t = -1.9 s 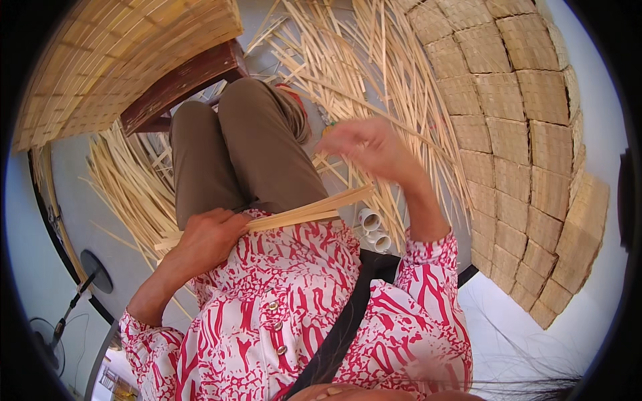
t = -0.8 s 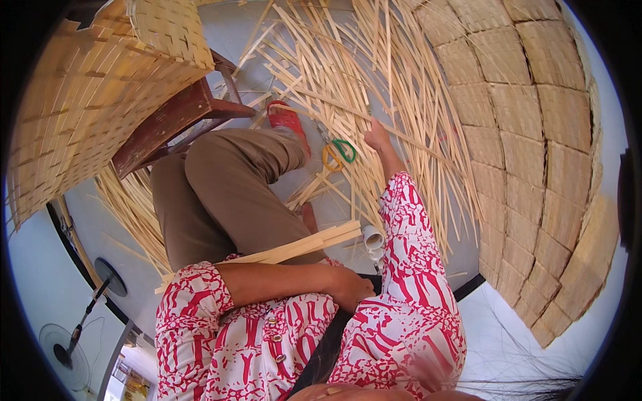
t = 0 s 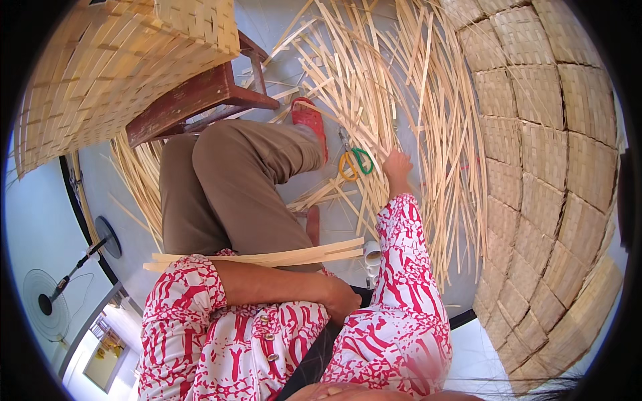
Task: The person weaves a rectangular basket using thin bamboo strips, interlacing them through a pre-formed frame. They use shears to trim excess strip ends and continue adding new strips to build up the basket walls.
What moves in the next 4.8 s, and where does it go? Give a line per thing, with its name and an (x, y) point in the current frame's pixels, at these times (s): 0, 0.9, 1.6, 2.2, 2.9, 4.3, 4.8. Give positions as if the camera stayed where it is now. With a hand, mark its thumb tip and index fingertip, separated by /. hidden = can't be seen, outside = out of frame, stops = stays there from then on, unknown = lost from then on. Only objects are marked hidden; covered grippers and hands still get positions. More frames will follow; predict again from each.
woven bamboo basket: (120, 70) (120, 70) (120, 70) (152, 50) (174, 23) hidden hidden
long bamboo strip: (379, 148) (283, 142) (117, 239) outside outside (209, 186) (218, 184)
bundle of short bamboo strips: (261, 260) (261, 260) (261, 260) (261, 260) (261, 260) (261, 260) (254, 206)
left hand: (341, 334)/(362, 320) (359, 248)/(369, 207) (120, 192)/(123, 183) unknown
right hand: (390, 161)/(394, 154) (432, 155)/(422, 147) (375, 131)/(363, 127) outside unknown

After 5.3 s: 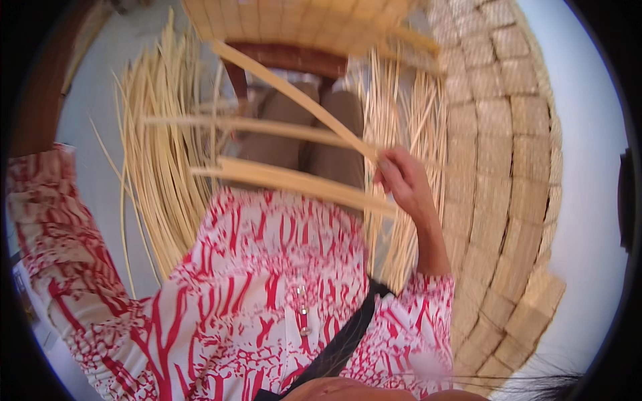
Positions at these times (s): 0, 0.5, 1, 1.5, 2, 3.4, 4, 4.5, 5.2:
short bamboo strip: (303, 100) (536, 103) outside outside outside outside outside outside outside
right hand: (384, 163)/(379, 163) (477, 109)/(470, 105) outside outside outside outside unknown

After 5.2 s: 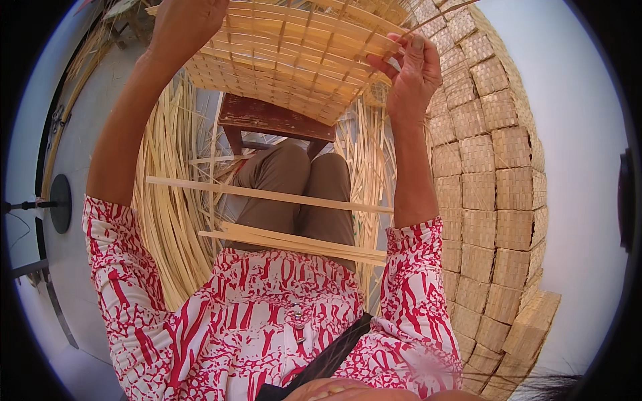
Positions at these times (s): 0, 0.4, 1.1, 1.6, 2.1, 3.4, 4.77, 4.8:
woven bamboo basket: (291, 62) (289, 57) (289, 55) (296, 46) (295, 60) (299, 57) stops
short bamboo strip: (301, 15) (323, 17) (313, 10) (293, 4) (296, 6) (306, 7) (314, 8) (312, 6)
left hand: outside outside outside outside (290, 23)/outside (300, 5)/(294, 2) outside outside
right hand: (418, 40)/(404, 36) (421, 38)/(407, 35) (422, 37)/(411, 35) (435, 49)/(429, 44) (432, 49)/(419, 44) (429, 50)/(415, 46) (440, 58)/(433, 52) (441, 58)/(434, 51)

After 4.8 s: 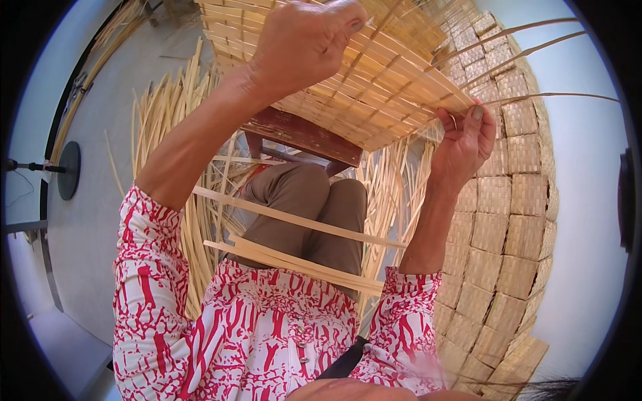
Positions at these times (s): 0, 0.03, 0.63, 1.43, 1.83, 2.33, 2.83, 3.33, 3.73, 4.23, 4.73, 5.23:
woven bamboo basket: (346, 85) (345, 83) (335, 83) (354, 97) (353, 96) (349, 93) (343, 99) (348, 91) (344, 80) (341, 86) (354, 70) (355, 78)
short bamboo strip: (366, 32) (365, 29) (344, 31) (373, 46) (379, 37) (373, 39) (369, 39) (379, 30) (360, 18) (361, 21) (360, 20) (362, 25)
left hand: (359, 24)/(361, 20) (359, 25)/(363, 19) (290, 10)/(297, 0) (297, 16)/(294, 12) (343, 26)/(344, 10) (357, 26)/(352, 28) (350, 21)/(353, 24) (363, 27)/(371, 20) (317, 5)/outside (314, 10)/(314, 8) (323, 15)/(318, 13) (329, 18)/(322, 15)
right hand: (480, 111)/(474, 103) (480, 111)/(475, 102) (481, 113)/(475, 105) (490, 121)/(484, 114) (483, 128)/(487, 116) (392, 22)/(390, 13) outside/(385, 14) (392, 5)/(395, 14) (381, 10)/(388, 19) (382, 5)/(389, 15) stops

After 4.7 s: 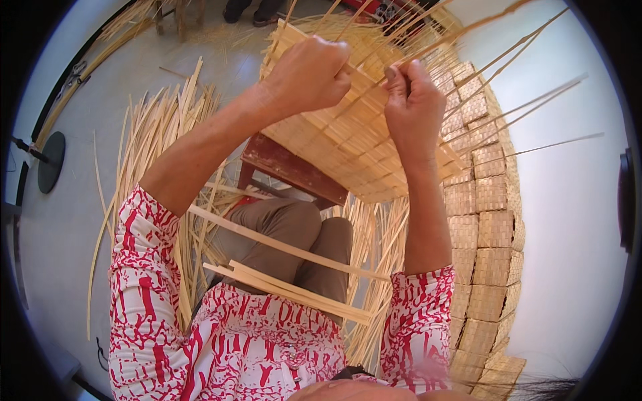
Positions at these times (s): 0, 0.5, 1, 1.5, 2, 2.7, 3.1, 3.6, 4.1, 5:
woven bamboo basket: (356, 125) (356, 132) (345, 132) (340, 136) (337, 132) (334, 128) (338, 131) (327, 130) (334, 132) (324, 121)
short bamboo strip: (369, 80) (376, 91) (359, 94) (353, 99) (349, 93) (344, 91) (370, 105) (377, 109) (411, 123) (368, 100)
left hand: (338, 70)/(332, 66) (342, 73)/(336, 68) (297, 74)/(303, 61) (303, 57)/(293, 55) (302, 54)/(296, 51) (273, 47)/(277, 42) (259, 39)/(266, 33) (233, 34)/(230, 24) (404, 116)/(407, 109) (269, 80)/(266, 61)
right hand: (390, 68)/(397, 80) (392, 67)/(397, 77) (396, 74)/(399, 82) (397, 83)/(399, 90) (399, 82)/(401, 90) (395, 86)/(396, 91) (426, 137)/(429, 124) (442, 147)/(432, 136) (432, 140)/(424, 133) (410, 149)/(404, 142)

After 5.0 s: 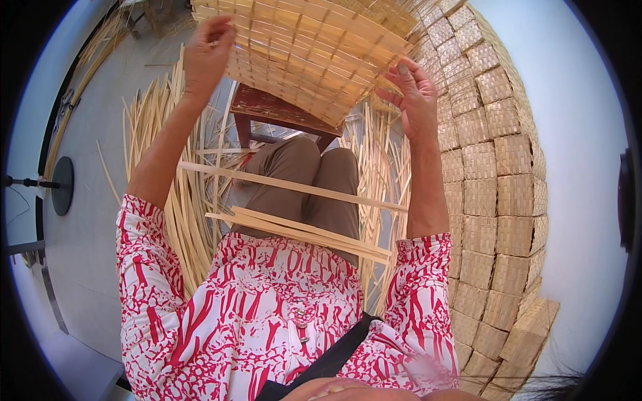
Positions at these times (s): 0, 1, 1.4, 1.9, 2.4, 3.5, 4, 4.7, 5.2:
woven bamboo basket: (301, 55) (315, 62) (319, 63) (319, 63) (319, 63) (316, 64) (321, 70) (309, 69) (307, 69)
long bamboo strip: (293, 186) (293, 186) (293, 186) (301, 190) (304, 172) (481, 142) (432, 108) (411, 103) (409, 108)
short bamboo strip: (321, 12) (313, 3) (331, 40) stops
left hand: (231, 31)/(225, 15) (219, 30)/(219, 28) (215, 72)/(217, 68) (244, 178)/(242, 179) (218, 154)/(212, 155) outside outside (352, 20)/outside (415, 25)/(429, 17)
right hand: (402, 65)/(396, 60) (442, 79)/(435, 79) (411, 138)/(405, 135) (376, 203)/(376, 200) (398, 198)/(396, 198) (476, 141)/(471, 138) (445, 78)/(436, 71) (434, 76)/(429, 71) (436, 78)/(430, 73)

